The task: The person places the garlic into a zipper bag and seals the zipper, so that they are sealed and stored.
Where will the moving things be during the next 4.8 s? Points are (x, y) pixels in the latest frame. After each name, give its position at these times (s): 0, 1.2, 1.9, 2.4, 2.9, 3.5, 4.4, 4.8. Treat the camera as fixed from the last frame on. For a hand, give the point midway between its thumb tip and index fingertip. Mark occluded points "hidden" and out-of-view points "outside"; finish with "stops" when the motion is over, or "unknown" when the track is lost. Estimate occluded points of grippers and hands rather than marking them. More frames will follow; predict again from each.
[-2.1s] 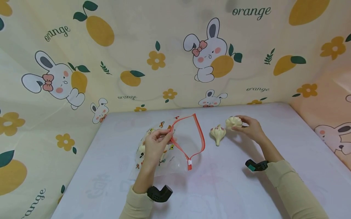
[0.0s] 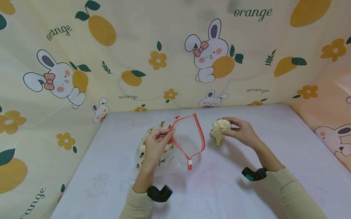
white garlic bulb: (222, 127) (216, 130) (214, 133) (212, 135) (208, 137) (205, 139) (199, 143) (198, 143)
right hand: (225, 125) (218, 130) (216, 132) (214, 134) (211, 136) (208, 138) (203, 143) (201, 143)

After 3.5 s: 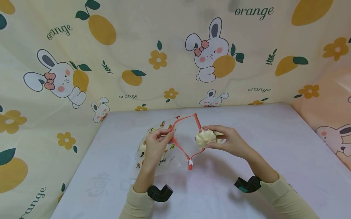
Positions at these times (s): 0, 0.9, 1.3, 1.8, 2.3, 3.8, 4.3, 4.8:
white garlic bulb: (205, 139) (200, 142) (199, 143) (184, 147) hidden hidden hidden hidden
right hand: (208, 138) (203, 142) (202, 142) (202, 143) (207, 142) (216, 130) (219, 126) (222, 125)

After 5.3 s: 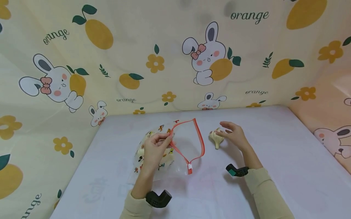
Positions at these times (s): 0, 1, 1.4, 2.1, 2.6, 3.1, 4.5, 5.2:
white garlic bulb with purple marks: (217, 137) (217, 136) (217, 136) (218, 135) (217, 133) (215, 132) (211, 134) (204, 140)
right hand: (222, 127) (221, 132) (220, 134) (220, 133) (220, 131) (218, 129) (212, 132) (205, 137)

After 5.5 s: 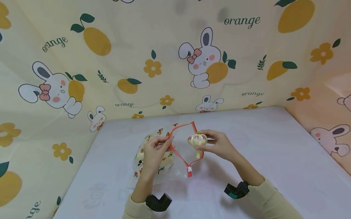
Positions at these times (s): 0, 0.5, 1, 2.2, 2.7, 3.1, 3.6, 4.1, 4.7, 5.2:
left hand: (174, 140) (174, 140) (174, 140) (189, 143) (195, 142) (198, 144) (202, 147) (203, 154) (210, 171) (218, 194)
right hand: (200, 140) (195, 144) (198, 144) (213, 157) (214, 161) (214, 164) (217, 173) (217, 182) stops

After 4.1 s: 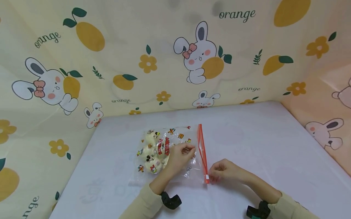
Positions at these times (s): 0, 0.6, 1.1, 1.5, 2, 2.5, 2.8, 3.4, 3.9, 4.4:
left hand: (199, 150) (205, 166) (213, 188) (216, 189) (217, 181) (215, 180) (215, 180) (214, 179) (214, 175) (215, 174)
right hand: (213, 176) (211, 180) (211, 177) (211, 176) (211, 176) (211, 177) (211, 177) (209, 173) (209, 172) (210, 170)

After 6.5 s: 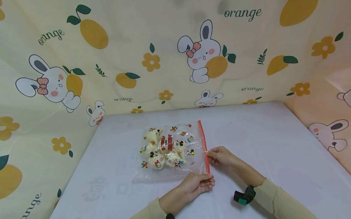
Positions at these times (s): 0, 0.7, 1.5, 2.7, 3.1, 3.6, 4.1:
right hand: (209, 157) (209, 153) (209, 148) (209, 142) (208, 141) (208, 139) (208, 137)

